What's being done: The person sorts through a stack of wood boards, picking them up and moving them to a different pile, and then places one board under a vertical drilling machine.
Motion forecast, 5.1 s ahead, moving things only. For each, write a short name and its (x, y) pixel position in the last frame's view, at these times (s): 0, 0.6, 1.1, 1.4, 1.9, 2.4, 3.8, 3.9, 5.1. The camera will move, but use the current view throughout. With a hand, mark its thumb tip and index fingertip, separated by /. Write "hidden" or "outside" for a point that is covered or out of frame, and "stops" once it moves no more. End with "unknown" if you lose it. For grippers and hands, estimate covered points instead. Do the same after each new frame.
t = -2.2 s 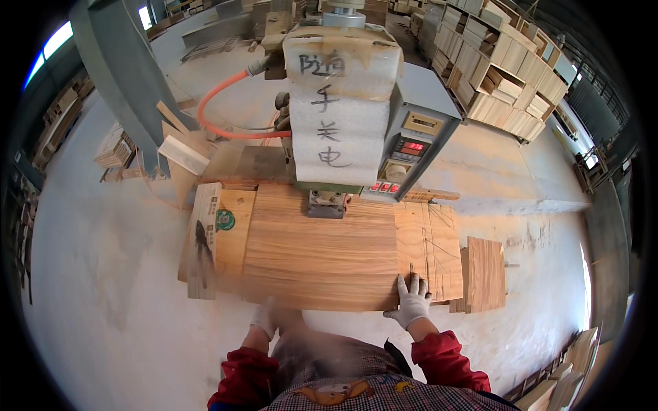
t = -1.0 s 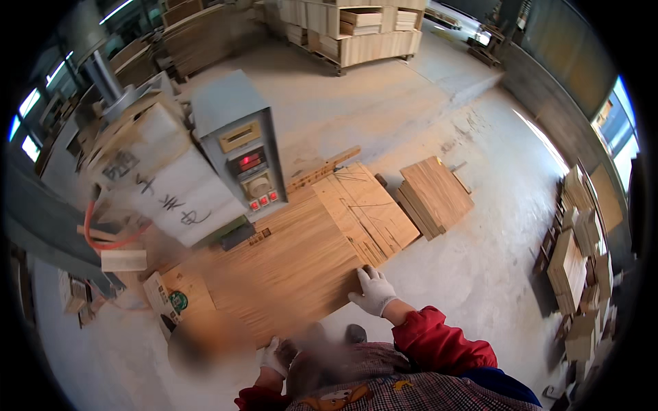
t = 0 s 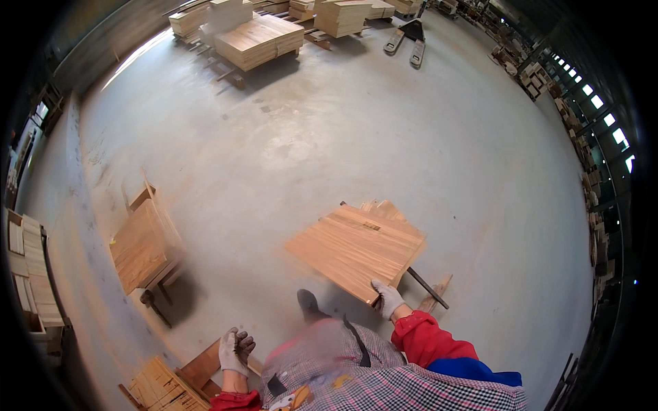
wood board with stamped logo: (355, 250) (384, 253) (391, 250) (391, 250) (391, 250) (391, 250) (391, 250) (391, 250) hidden
wood board with yellow-taped label: (141, 247) (141, 247) (141, 247) (141, 247) (151, 251) (141, 252) (290, 304) (310, 309) outside
left hand: (230, 333)/(234, 329) (215, 321)/(216, 317) (168, 288)/(173, 286) (152, 337)/(149, 337) (179, 382)/(176, 389) (174, 381)/(172, 386) (323, 276)/(328, 278) (347, 271)/(350, 276) (268, 402)/(258, 399)
right hand: (375, 281)/(371, 281) (369, 271)/(361, 271) (296, 235)/(293, 237) (212, 239)/(216, 235) (195, 257)/(201, 258) (175, 248)/(182, 255) (192, 288)/(202, 288) (208, 286)/(217, 288) (196, 378)/(201, 377)

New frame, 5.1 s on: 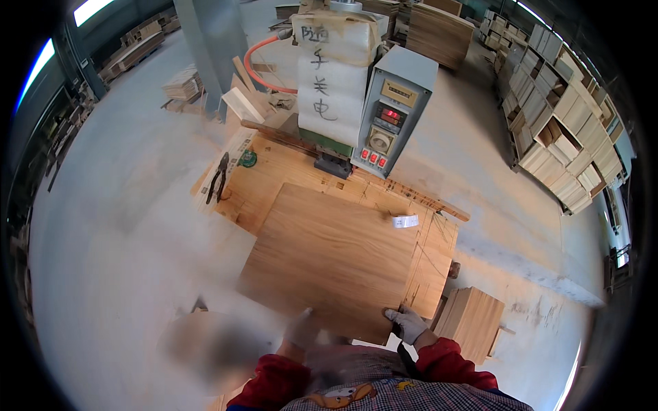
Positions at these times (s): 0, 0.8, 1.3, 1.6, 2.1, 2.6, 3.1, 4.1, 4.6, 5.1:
wood board with yellow-taped label: (331, 259) (327, 235) (326, 220) (324, 218) (328, 221) (327, 219) (326, 219) (325, 220) (326, 222) (320, 216)
left hand: (310, 310)/(321, 305) (276, 276)/(285, 278) (269, 249)/(273, 259) (269, 243)/(276, 257) (276, 246)/(281, 257) (273, 245)/(278, 255) (272, 245)/(278, 255) (270, 244)/(277, 254) (271, 247)/(278, 256) (265, 241)/(275, 258)
right hand: (389, 310)/(385, 307) (362, 323)/(397, 300) (356, 303)/(390, 281) (357, 302)/(389, 281) (365, 308)/(395, 283) (359, 307)/(392, 281) (359, 307)/(391, 282) (359, 310)/(390, 283) (359, 312)/(390, 284) (350, 303)/(384, 280)

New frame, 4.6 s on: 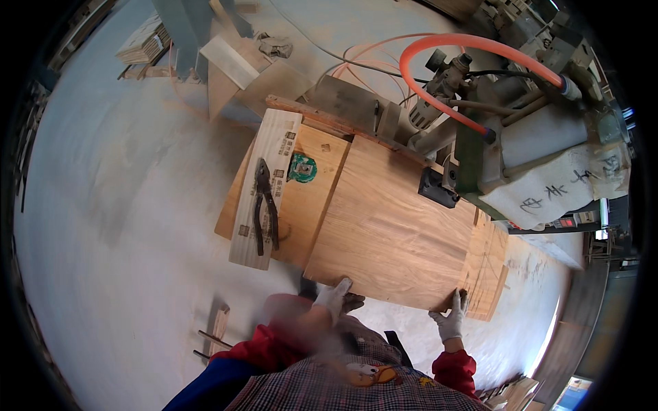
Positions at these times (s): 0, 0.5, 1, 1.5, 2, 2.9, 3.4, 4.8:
wood board with yellow-taped label: (391, 226) (397, 231) (398, 235) (397, 237) (394, 234) (397, 235) (399, 234) (442, 335)
left hand: (349, 277)/(354, 282) (341, 272)/(349, 283) (332, 263)/(341, 271) (336, 267)/(345, 275) (339, 271)/(345, 278) (342, 272)/(349, 279) (339, 268)/(347, 277) (391, 322)/(393, 319)
right hand: (431, 315)/(458, 289) (429, 314)/(457, 288) (426, 312)/(453, 286) (425, 312)/(453, 286) (425, 312)/(453, 286) (426, 312)/(455, 285) (426, 310)/(454, 285) (389, 399)/(412, 399)

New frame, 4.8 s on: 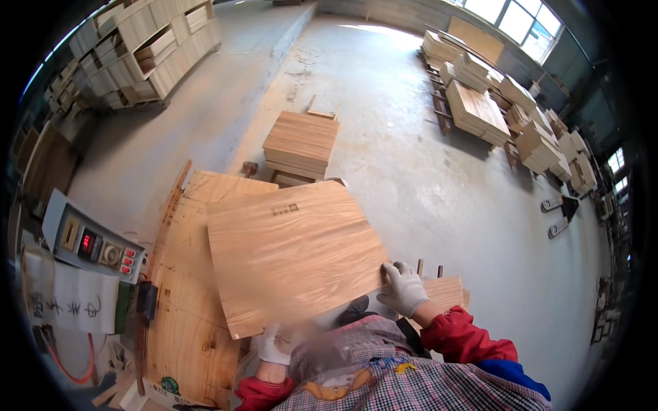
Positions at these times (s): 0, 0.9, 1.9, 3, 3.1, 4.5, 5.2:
wood board with stamped logo: (442, 298) (442, 298) (442, 298) (442, 298) (442, 298) (437, 339) (459, 310)
wood board with yellow-taped label: (293, 255) (432, 253) (477, 299) (424, 307) (421, 308) (432, 316) (450, 304)
left hand: (272, 323)/(276, 313) (418, 225)/(415, 228) (474, 258)/(479, 268) (431, 269)/(431, 268) (429, 270)/(429, 269) (457, 286)/(457, 287) (473, 292)/(472, 294)
right hand: (384, 297)/(388, 266) (428, 314)/(420, 318) (460, 319)/(457, 320) (401, 316)/(398, 319) (399, 316)/(396, 319) (398, 335)/(392, 342) (419, 339)/(414, 346)

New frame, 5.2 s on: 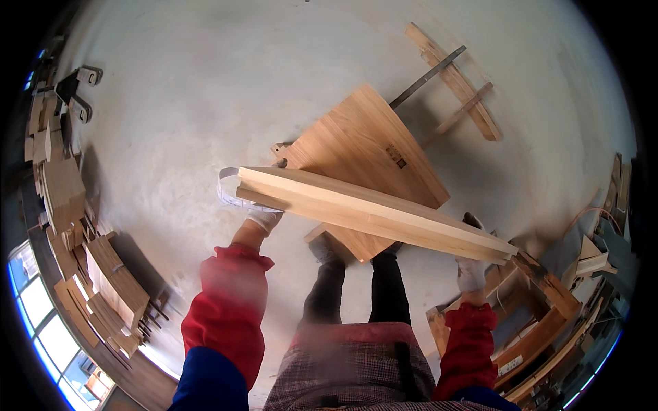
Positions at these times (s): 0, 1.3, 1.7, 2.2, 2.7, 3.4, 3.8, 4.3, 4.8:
wood board with stamped logo: (365, 209) (365, 222) hidden hidden hidden hidden hidden hidden hidden
wood board with yellow-taped label: (362, 221) (362, 234) (356, 253) (364, 247) (366, 180) (381, 174) (373, 170) (365, 170) (355, 166)
left hand: (282, 177)/(280, 162) (274, 171)/(281, 165) (270, 181)/(279, 177) (276, 180)/(280, 167) (303, 130)/(295, 129) (302, 114)/(289, 116) (286, 216)/(287, 222) (318, 231)/(324, 232) (275, 188)/(279, 187)
right hand: (468, 237)/(471, 219) (469, 234)/(462, 220) (472, 249)/(461, 231) (469, 241)/(460, 224) (403, 241)/(404, 236) (399, 236)/(401, 239) (441, 189)/(449, 181) (429, 184)/(432, 175) (392, 129)/(395, 116)

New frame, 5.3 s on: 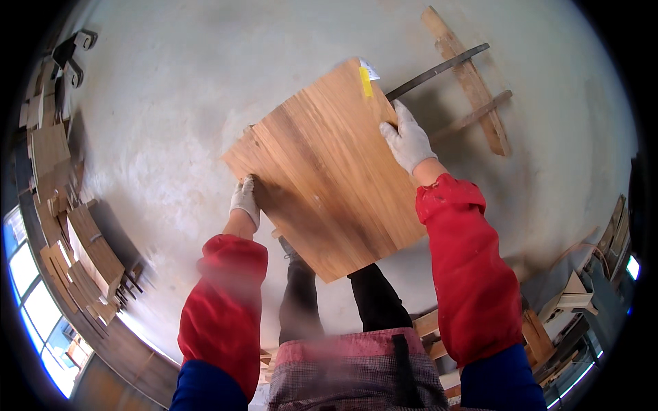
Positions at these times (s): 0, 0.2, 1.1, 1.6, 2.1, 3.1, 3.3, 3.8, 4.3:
wood board with yellow-taped label: (327, 173) (328, 175) (349, 178) (346, 188) stops
plain wood board: hidden hidden hidden hidden (316, 405) outside (310, 410) (311, 408) outside
left hand: (247, 176)/(244, 175) (236, 158)/(212, 145) (264, 136)/(260, 125) (268, 221)/(254, 196) (219, 193)/(227, 180) (240, 370)/(242, 363) (248, 376)/(249, 368) (244, 372)/(243, 364) (270, 390)/(275, 381)
right hand: (388, 123)/(398, 105) (438, 191)/(457, 177) (373, 250)/(371, 249) (395, 290)/(392, 283) (269, 369)/(267, 365) (305, 361)/(300, 355) (299, 360)/(293, 355) (293, 359)/(291, 355) (284, 401)/(284, 398)

